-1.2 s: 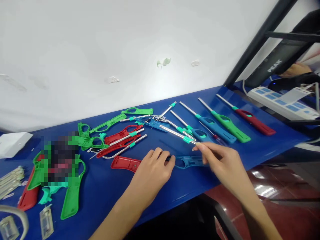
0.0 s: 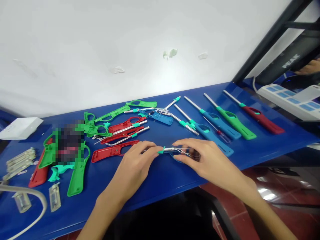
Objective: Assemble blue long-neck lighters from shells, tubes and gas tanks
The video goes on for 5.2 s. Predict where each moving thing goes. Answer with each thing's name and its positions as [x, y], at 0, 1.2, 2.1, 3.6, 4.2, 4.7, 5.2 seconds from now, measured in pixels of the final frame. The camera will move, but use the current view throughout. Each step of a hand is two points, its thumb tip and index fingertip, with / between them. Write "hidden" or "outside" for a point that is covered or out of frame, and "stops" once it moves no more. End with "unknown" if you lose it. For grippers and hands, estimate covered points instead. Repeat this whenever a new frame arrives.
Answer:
left hand: [155, 153]/[163, 149] [162, 153]/[168, 148] [160, 151]/[169, 151] [164, 153]/[170, 152] stops
right hand: [176, 155]/[172, 148] [182, 156]/[174, 151] [182, 155]/[178, 150] [200, 155]/[198, 154] [200, 153]/[199, 153] [197, 171]/[198, 162] [200, 157]/[197, 153]

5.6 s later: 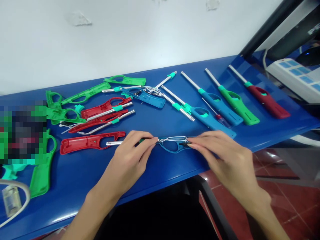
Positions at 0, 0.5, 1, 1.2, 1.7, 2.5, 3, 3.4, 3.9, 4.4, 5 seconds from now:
left hand: [152, 144]/[159, 141] [152, 144]/[159, 141] [152, 144]/[158, 141] [153, 145]/[160, 137] [179, 149]/[180, 147] [176, 148]/[179, 148] [171, 148]/[178, 149] [175, 148]/[181, 146] [174, 149]/[182, 146] [178, 153]/[183, 147] [169, 152]/[179, 146]
right hand: [193, 145]/[188, 142] [190, 144]/[185, 144] [188, 144]/[184, 144] [188, 145]/[184, 144] [189, 144]/[184, 144] [191, 148]/[189, 147] [190, 149]/[187, 147] [190, 152]/[187, 148] [196, 152]/[191, 146] [198, 151]/[192, 150] [197, 152]/[191, 149]

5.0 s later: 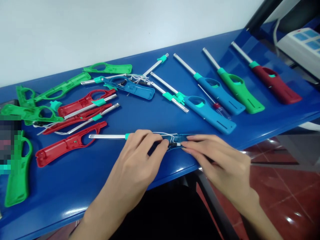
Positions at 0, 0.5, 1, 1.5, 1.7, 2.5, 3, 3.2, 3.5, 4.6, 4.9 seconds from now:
left hand: [158, 151]/[169, 144] [161, 147]/[169, 144] [164, 150]/[172, 143] [165, 153]/[176, 147] [166, 152]/[173, 142] [157, 146]/[164, 147] [166, 154]/[172, 147] [166, 154]/[173, 149] [167, 153]/[174, 148] [161, 153]/[167, 145] [160, 155]/[165, 145]
right hand: [190, 148]/[182, 146] [192, 150]/[179, 148] [194, 150]/[179, 148] [189, 146]/[188, 130] [190, 146]/[187, 131] [191, 149]/[180, 144] [195, 150]/[179, 149] [195, 150]/[179, 148] [195, 149]/[178, 149] [188, 146]/[179, 145] [188, 147]/[181, 147]

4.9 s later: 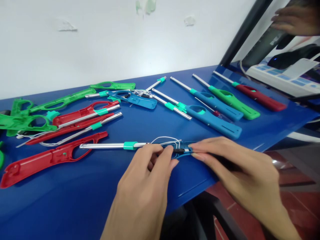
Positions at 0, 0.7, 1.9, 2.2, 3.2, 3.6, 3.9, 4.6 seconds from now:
blue lighter shell half: [183, 148] [183, 147] [183, 148] [183, 148] [184, 150] [185, 153] stops
left hand: [170, 162]/[174, 151] [165, 163]/[170, 154] [165, 163]/[174, 155] [166, 171]/[177, 159] unknown
right hand: [200, 153]/[192, 152] [200, 154]/[189, 153] [204, 156]/[188, 155] [203, 156]/[188, 156] [207, 163]/[191, 162] [205, 167]/[192, 169] [200, 165]/[190, 160] [191, 159]/[187, 160]

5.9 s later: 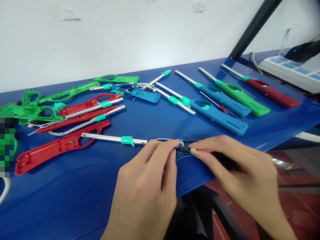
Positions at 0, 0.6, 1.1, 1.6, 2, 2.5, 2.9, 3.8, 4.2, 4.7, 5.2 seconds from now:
left hand: [171, 152]/[183, 146] [171, 157]/[182, 153] [175, 161]/[186, 155] [174, 158]/[179, 156] [170, 158]/[175, 151] [166, 156]/[173, 164] [168, 154]/[173, 152] [167, 155]/[174, 165] [166, 158]/[173, 158] [169, 155]/[174, 154] [165, 156]/[174, 158]
right hand: [198, 150]/[193, 151] [199, 157]/[191, 154] [199, 159]/[194, 157] [203, 154]/[194, 153] [202, 154]/[194, 152] [208, 157]/[189, 155] [206, 156]/[191, 153] [204, 156]/[191, 154] [205, 154]/[189, 152] stops

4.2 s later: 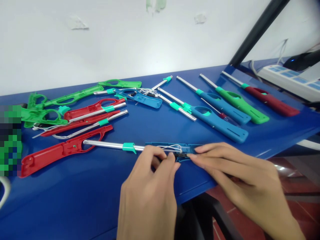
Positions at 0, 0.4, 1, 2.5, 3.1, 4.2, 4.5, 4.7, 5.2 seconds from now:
metal lighter tube with teal collar and wired igniter: [129, 147] [128, 148] [129, 146] [133, 150] [132, 153] [130, 156] [132, 156] stops
blue lighter shell half: [187, 151] [186, 151] [187, 149] [188, 155] [192, 158] stops
left hand: [167, 164]/[174, 164] [170, 161]/[175, 160] [166, 161]/[175, 164] [118, 166]/[125, 150] [124, 159]/[142, 151] [143, 155]/[148, 157] [145, 156]/[151, 156] [147, 156]/[153, 157] [148, 157]/[153, 153]
right hand: [206, 160]/[190, 159] [206, 160]/[190, 159] [207, 160]/[189, 159] [206, 164]/[199, 165] [213, 166]/[203, 168] stops

